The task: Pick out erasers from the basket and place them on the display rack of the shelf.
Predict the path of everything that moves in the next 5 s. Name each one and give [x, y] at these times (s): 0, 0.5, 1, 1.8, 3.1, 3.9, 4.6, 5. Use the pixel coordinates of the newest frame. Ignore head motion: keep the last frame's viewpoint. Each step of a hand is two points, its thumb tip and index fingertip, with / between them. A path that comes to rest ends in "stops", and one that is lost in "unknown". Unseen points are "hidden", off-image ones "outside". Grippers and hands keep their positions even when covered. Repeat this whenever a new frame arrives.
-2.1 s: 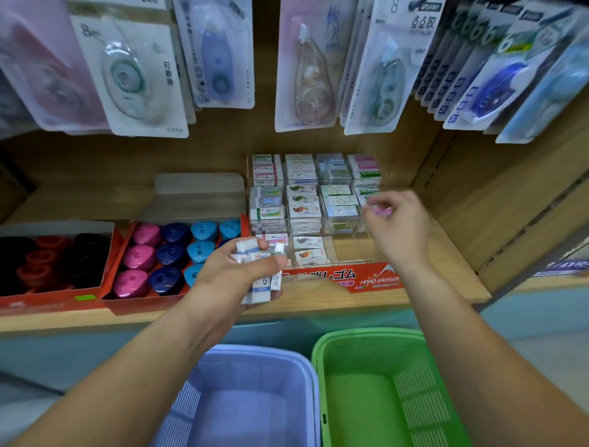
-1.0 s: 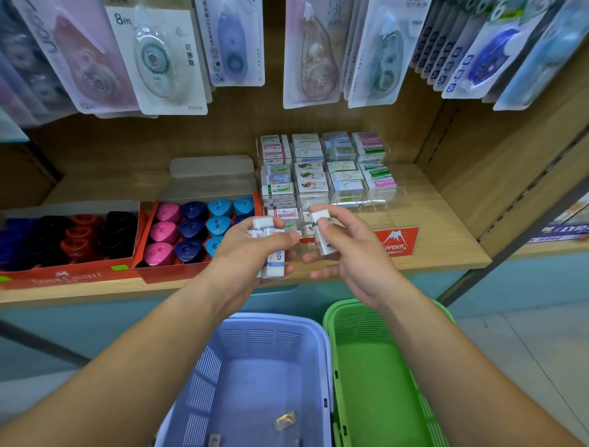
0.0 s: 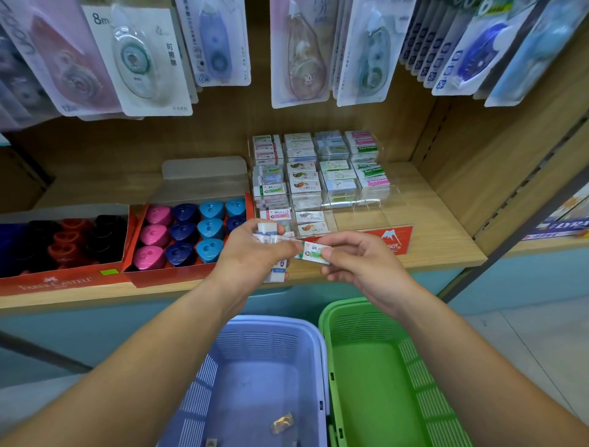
handful of white sleeved erasers: [271, 249] [248, 252] [219, 245] [222, 253] [214, 243] [208, 236] stops
white eraser with green label: [313, 252] [324, 214] [282, 228] hidden hidden hidden hidden hidden
white eraser with blue label: hidden hidden hidden [252, 257] [239, 248] [275, 222] hidden hidden
white eraser with blue label: hidden hidden hidden hidden [216, 229] [218, 236] [247, 230] [249, 234]
left hand: [304, 244]/[286, 230] [273, 251]/[266, 232] [248, 235]/[233, 227] [252, 237]/[243, 231] [243, 236]/[237, 223] [231, 242]/[224, 231] [239, 238]/[236, 226] [245, 249]/[233, 230]
right hand: [321, 254]/[317, 245] [337, 209]/[334, 203] [288, 216]/[285, 217] [248, 259]/[253, 242] [246, 239]/[243, 233] [282, 206]/[282, 204] [259, 224]/[254, 216] [254, 237]/[255, 215]

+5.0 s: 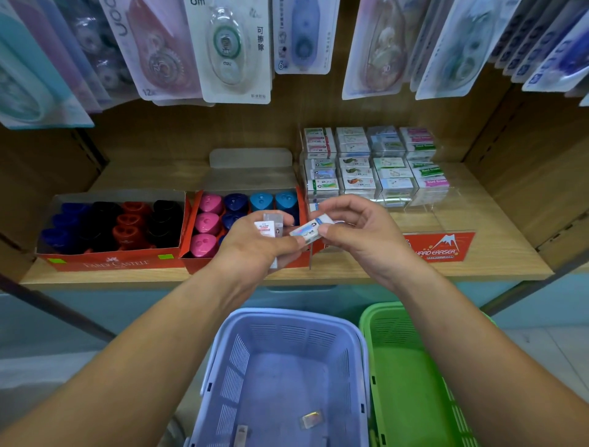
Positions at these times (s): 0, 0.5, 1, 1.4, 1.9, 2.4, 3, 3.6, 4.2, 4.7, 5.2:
purple plastic basket: [285, 385] [285, 385] [285, 385] [285, 385] [285, 385] [285, 385] [285, 385] [285, 385] [285, 385] [285, 430] [296, 419]
white eraser with blue label: [312, 229] [356, 225] [324, 209] [326, 208] [329, 207] hidden hidden hidden hidden hidden hidden
white eraser with lilac label: hidden [285, 232] [290, 234] [294, 231] [351, 206] [325, 215] [328, 215] [331, 215] [331, 215] hidden hidden
white eraser with pink label: [266, 232] [273, 239] [268, 238] [266, 238] [271, 245] [273, 232] [307, 223] [345, 198] [327, 204] stops
left hand: [306, 245]/[295, 224] [307, 243]/[298, 232] [302, 250]/[300, 238] [304, 247]/[301, 229] [298, 250]/[286, 231] [289, 242]/[280, 220] [301, 223]/[300, 219] [302, 243]/[306, 229] [279, 270]/[283, 265] outside/[195, 436] outside/[195, 424]
right hand: [316, 233]/[318, 210] [349, 215]/[341, 202] [320, 221]/[322, 223] [301, 227]/[296, 220] [353, 200]/[339, 195] [328, 210]/[324, 203] [315, 216]/[317, 216] [355, 197]/[357, 187] [342, 215]/[342, 209] [263, 441]/[267, 410] outside/[242, 434]

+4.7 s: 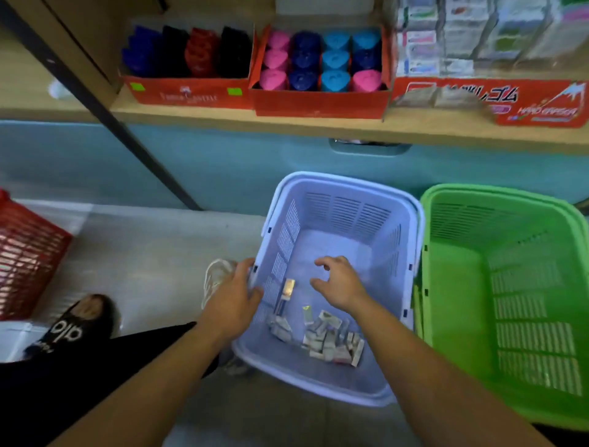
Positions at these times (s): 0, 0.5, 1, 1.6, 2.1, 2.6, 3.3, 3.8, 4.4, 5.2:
purple plastic basket: [329, 281] [340, 274] [340, 271] [340, 268] [341, 267] [338, 268] [332, 281] stops
handful of assorted erasers: hidden [288, 291] [286, 305] [286, 307] [277, 319] [283, 324] [310, 284] [343, 276] [332, 269] [321, 277]
white eraser with pink label: hidden hidden hidden hidden hidden hidden hidden [353, 272] [344, 270] [324, 285]
left hand: [263, 289]/[256, 264] [260, 283]/[256, 258] [261, 283]/[256, 258] [261, 284]/[257, 257] [261, 284]/[258, 256] [261, 284]/[258, 256] [261, 274]/[248, 246] [328, 268]/[338, 276] [328, 259]/[331, 263] [342, 279]/[329, 267]
right hand: [311, 283]/[315, 264] [281, 306]/[290, 286] [283, 314]/[284, 302] [284, 313]/[284, 312] [261, 326]/[263, 318] [278, 341]/[274, 315] [301, 297]/[301, 277] [335, 282]/[337, 264] [342, 275]/[342, 262] [354, 288]/[352, 274]

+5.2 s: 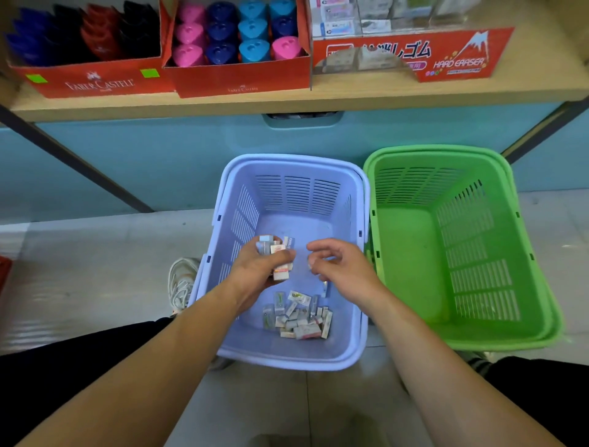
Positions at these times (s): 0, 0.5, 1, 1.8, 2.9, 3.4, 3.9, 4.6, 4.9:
handful of assorted erasers: [276, 255] [334, 196] [362, 61] [326, 24] outside [331, 1] [324, 21] [286, 17] [281, 17]
eraser with dark blue sleeve: hidden [368, 196] [475, 57] outside outside stops
white eraser with pink label: [280, 263] [341, 203] [374, 71] [339, 30] outside [384, 6] [386, 40] outside [335, 11]
left hand: [296, 254]/[283, 244] [363, 191]/[356, 183] [409, 71]/[392, 47] [353, 23]/[347, 7] outside [368, 10]/outside [349, 33]/[337, 9] [303, 31]/[295, 20] [300, 35]/[291, 22]
right hand: [309, 260]/[305, 248] [366, 203]/[365, 197] [469, 62]/[484, 40] outside outside [395, 0]/outside [394, 51]/[398, 28] outside [343, 13]/outside

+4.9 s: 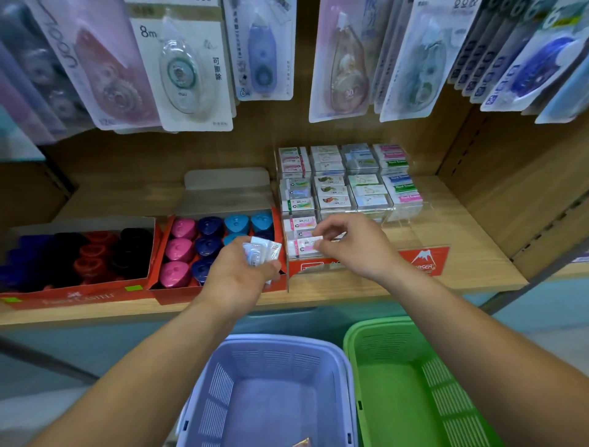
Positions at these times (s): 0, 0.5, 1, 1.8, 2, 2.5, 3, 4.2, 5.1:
handful of assorted erasers: [261, 252] [259, 248] [264, 247] [313, 257] [317, 257] [306, 249] [302, 252] [290, 251] [301, 254]
white eraser with pink label: [306, 246] [302, 217] [303, 222] stops
white eraser with fruit picture: hidden hidden hidden [326, 258] [332, 257] [343, 260] [357, 256] [339, 232] [339, 232]
pale blue and white eraser: hidden hidden hidden hidden [317, 253] [314, 245] [309, 248] [301, 249] [340, 263]
blue eraser in shiny wrapper: hidden hidden hidden [300, 259] [303, 258] [298, 252] [296, 253] [279, 252] [300, 255]
left hand: [278, 266]/[270, 253] [278, 257]/[268, 244] [280, 256]/[273, 243] [329, 269]/[319, 250] [335, 275]/[319, 248] [333, 263]/[325, 245] [323, 262]/[317, 250] [305, 260]/[299, 240] [325, 257]/[318, 252]
right hand: [313, 243]/[314, 236] [310, 213]/[306, 207] [313, 217]/[310, 210] [393, 232]/[382, 226] [382, 233]/[372, 230] [357, 258]/[354, 248] [370, 258]/[372, 250] [352, 222]/[347, 217] [336, 248]/[331, 242]

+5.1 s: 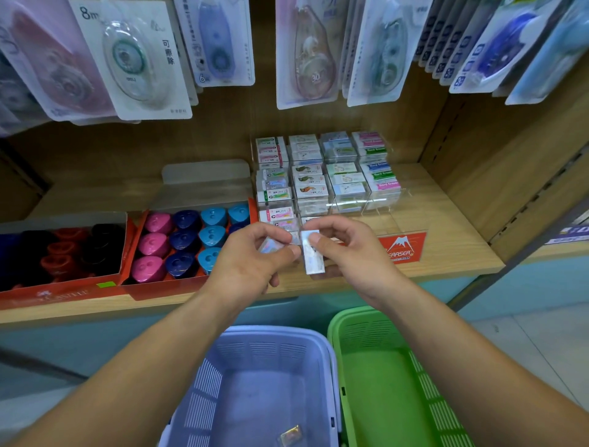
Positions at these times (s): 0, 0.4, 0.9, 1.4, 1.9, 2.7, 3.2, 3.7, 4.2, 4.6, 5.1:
pale blue and white eraser: [313, 252] [305, 251] [372, 217] [355, 223] hidden hidden hidden [358, 232] stops
blue eraser in shiny wrapper: [272, 245] [270, 242] [280, 245] [279, 240] [301, 239] [335, 211] [312, 203] [389, 207] [396, 205] [393, 229] hidden
left hand: [297, 246]/[290, 241] [292, 245]/[291, 236] [287, 252]/[285, 232] [286, 247]/[284, 230] [293, 258]/[299, 231] [270, 245]/[266, 218] [269, 248]/[265, 223] [314, 263]/[309, 224] [306, 258]/[310, 239] [304, 248]/[310, 239] [305, 268]/[309, 254]
right hand: [308, 236]/[303, 230] [305, 260]/[306, 246] [376, 215]/[380, 203] [358, 210]/[356, 204] [331, 226]/[323, 220] [342, 207]/[347, 204] [323, 197]/[324, 192] [400, 202]/[402, 198] [408, 201]/[410, 196] [402, 219]/[393, 223] [409, 245]/[409, 231]

